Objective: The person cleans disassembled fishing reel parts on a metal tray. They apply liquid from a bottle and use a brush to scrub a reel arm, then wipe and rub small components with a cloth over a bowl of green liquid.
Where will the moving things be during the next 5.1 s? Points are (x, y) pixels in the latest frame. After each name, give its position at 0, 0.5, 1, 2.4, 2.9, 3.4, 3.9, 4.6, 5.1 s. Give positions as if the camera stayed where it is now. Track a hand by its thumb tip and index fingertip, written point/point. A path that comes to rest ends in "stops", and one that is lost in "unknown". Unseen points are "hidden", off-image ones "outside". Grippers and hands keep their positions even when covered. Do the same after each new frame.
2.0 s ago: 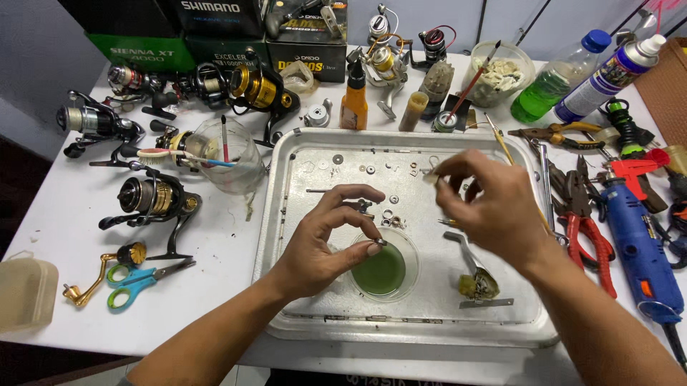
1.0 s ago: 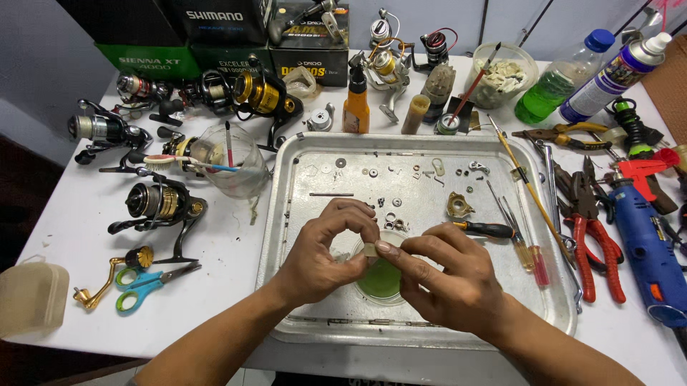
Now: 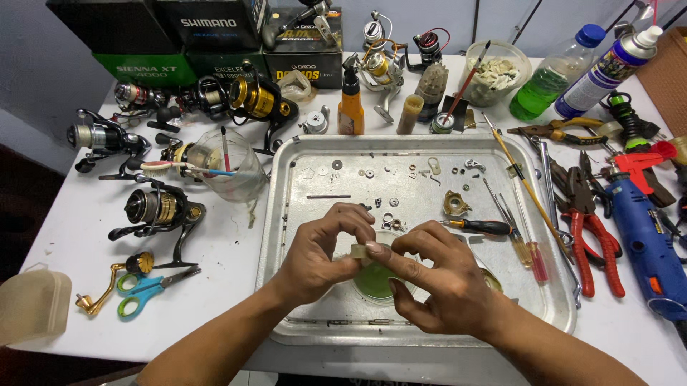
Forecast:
small round metal reel part: hidden hidden hidden (382, 268) (374, 260) (372, 257) (373, 256) hidden hidden
small olive-tan strip of abrasive cloth: (360, 252) (360, 255) (362, 251) (392, 256) (382, 252) hidden hidden hidden hidden
left hand: (367, 260)/(368, 246) (366, 257)/(358, 250) (363, 251)/(356, 247) (382, 274)/(377, 265) (375, 264)/(370, 255) (373, 262)/(366, 255) (373, 261)/(368, 255) (376, 264)/(374, 256) (377, 268)/(375, 257)
right hand: (392, 277)/(373, 247) (387, 287)/(373, 251) (385, 287)/(371, 246) (402, 265)/(399, 252) (396, 272)/(381, 257) (397, 271)/(380, 254) (398, 272)/(379, 254) (398, 268)/(378, 252) (396, 276)/(378, 254)

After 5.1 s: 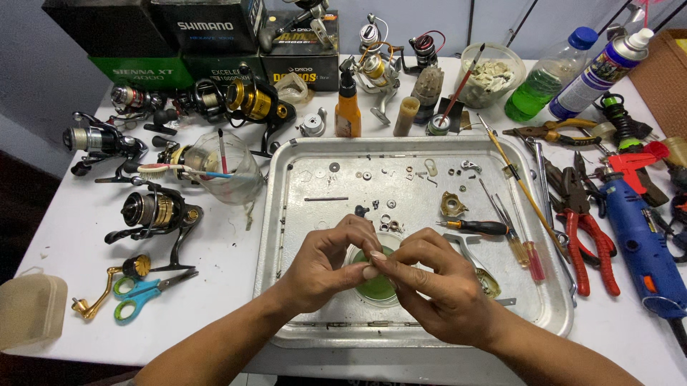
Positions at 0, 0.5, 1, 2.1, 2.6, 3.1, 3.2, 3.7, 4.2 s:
small round metal reel part: hidden (374, 260) (371, 257) (374, 260) (383, 265) (386, 271) hidden hidden hidden
small olive-tan strip of abrasive cloth: hidden (387, 248) hidden hidden (392, 255) (384, 257) (382, 260) (375, 277) (376, 285)
left hand: (375, 269)/(373, 258) (371, 264)/(368, 257) (369, 264)/(365, 256) (373, 266)/(368, 259) (380, 271)/(378, 259) (385, 277)/(387, 262) (387, 275)/(385, 267) (388, 285)/(386, 281) (393, 296)/(389, 285)
right hand: (393, 277)/(376, 255) (401, 272)/(395, 242) (401, 271)/(382, 257) (400, 270)/(381, 259) (409, 271)/(399, 266) (397, 270)/(404, 260) (393, 272)/(393, 258) (386, 289)/(389, 286) (390, 294)/(389, 291)

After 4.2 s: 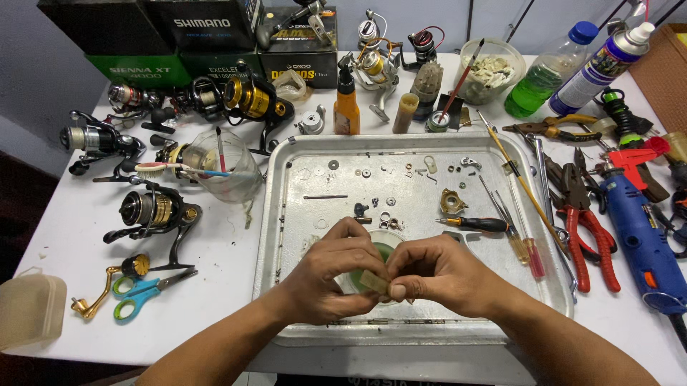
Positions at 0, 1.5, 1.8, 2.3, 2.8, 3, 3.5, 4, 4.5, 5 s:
small olive-tan strip of abrasive cloth: (375, 282) (375, 261) (378, 251) (372, 260) (374, 267) stops
left hand: (391, 294)/(387, 283) (389, 279)/(386, 273) (379, 272)/(381, 260) (387, 273)/(382, 262) (379, 270)/(377, 266) (381, 266)/(378, 267) (383, 268)/(378, 265) (377, 264)/(376, 264) (386, 275)/(380, 272) (370, 265)/(370, 259)
right hand: (389, 291)/(388, 288) (390, 269)/(394, 280) (394, 263)/(392, 271) (387, 268)/(387, 274) (388, 275)/(384, 276) (382, 270)/(389, 281) (386, 270)/(382, 277) (389, 270)/(382, 277) (387, 272)/(386, 282) (388, 267)/(383, 274)

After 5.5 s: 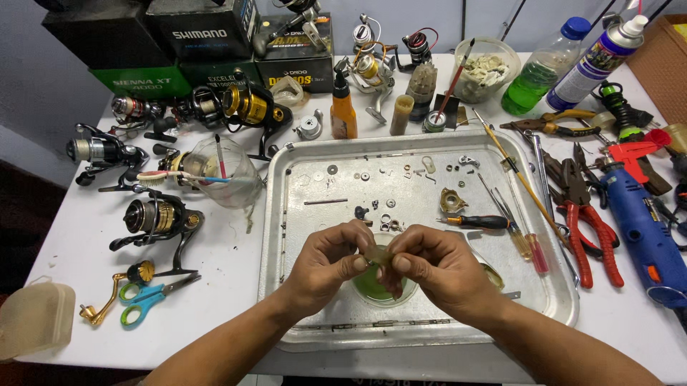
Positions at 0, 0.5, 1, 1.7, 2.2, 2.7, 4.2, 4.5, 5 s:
small round metal reel part: (368, 262) (361, 252) (353, 242) (363, 246) hidden hidden (374, 269) hidden hidden
small olive-tan strip of abrasive cloth: (379, 256) (369, 269) (421, 205) (401, 231) (378, 259) (371, 270) (404, 255) (379, 270) (372, 268)
left hand: (366, 262)/(367, 255) (372, 263)/(372, 259) (351, 245)/(357, 243) (354, 249)/(366, 245) (384, 270)/(382, 262) (386, 271)/(388, 273) (376, 272)/(377, 262) (379, 270)/(380, 273) (387, 275)/(385, 277)
right hand: (399, 262)/(391, 264) (384, 270)/(380, 268) (438, 223)/(436, 219) (412, 244)/(417, 238) (390, 266)/(400, 261) (382, 278)/(392, 260) (419, 261)/(416, 253) (392, 279)/(397, 263) (389, 277)/(388, 259)

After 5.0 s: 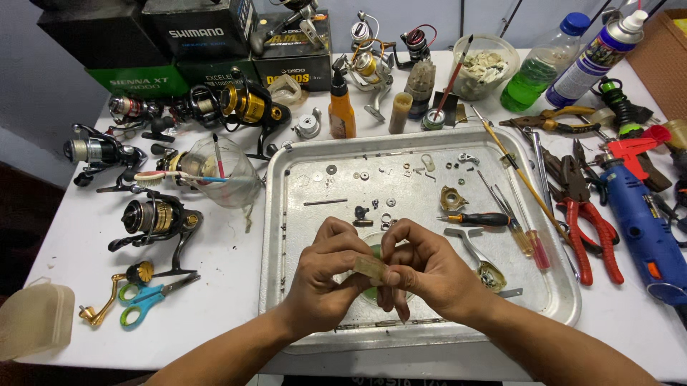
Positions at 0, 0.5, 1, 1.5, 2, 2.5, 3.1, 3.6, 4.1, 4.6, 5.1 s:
small olive-tan strip of abrasive cloth: (370, 267) (374, 262) (373, 260) (367, 263) (372, 265) (370, 264) (371, 265) (371, 275) (367, 285) (373, 287) (371, 278)
left hand: (385, 275)/(384, 276) (379, 265)/(375, 266) (381, 264)/(381, 268) (385, 268)/(380, 274) (377, 265)/(376, 268) (380, 268)/(376, 268) (376, 267)/(372, 270) (378, 271)/(380, 278) (367, 269)/(380, 274) (378, 273)/(383, 279) (383, 272)/(383, 274)
right hand: (387, 276)/(387, 258) (385, 268)/(382, 252) (387, 264)/(382, 252) (388, 262)/(385, 255) (385, 267)/(382, 252) (386, 265)/(382, 252) (386, 267)/(381, 252) (386, 272)/(386, 259) (379, 280)/(375, 260) (384, 283)/(375, 261) (384, 273)/(381, 255)

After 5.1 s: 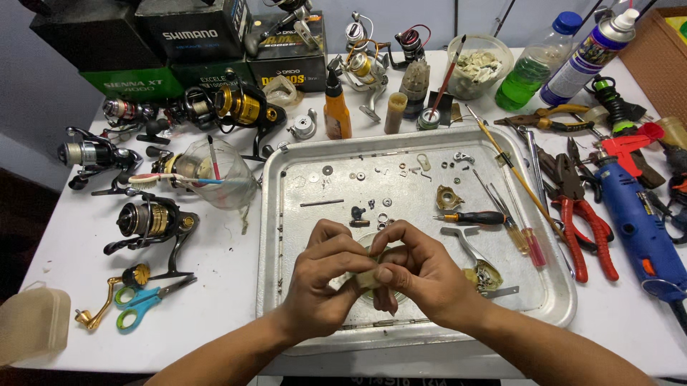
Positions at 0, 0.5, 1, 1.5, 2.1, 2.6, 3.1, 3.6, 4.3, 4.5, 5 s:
small round metal reel part: hidden (371, 262) hidden hidden hidden (370, 264) (373, 262) (377, 282) hidden hidden hidden
small olive-tan strip of abrasive cloth: (367, 279) (365, 268) (370, 265) (368, 273) (369, 279) (381, 272) hidden hidden hidden hidden hidden
left hand: (378, 272)/(379, 274) (368, 262)/(371, 263) (377, 267)/(375, 268) (369, 263)/(374, 266) (375, 269)/(373, 270) (365, 264)/(371, 263) (364, 262)/(367, 263) (379, 286)/(378, 285) (382, 291)/(375, 298) (380, 294)/(374, 300) (379, 293)/(364, 298)
right hand: (380, 273)/(376, 255) (379, 269)/(368, 247) (382, 260)/(374, 249) (378, 265)/(371, 247) (378, 269)/(366, 249) (388, 268)/(379, 244) (379, 297)/(382, 289) (385, 293)/(382, 280) (379, 303)/(390, 292) (384, 302)/(392, 291) (377, 301)/(385, 292)

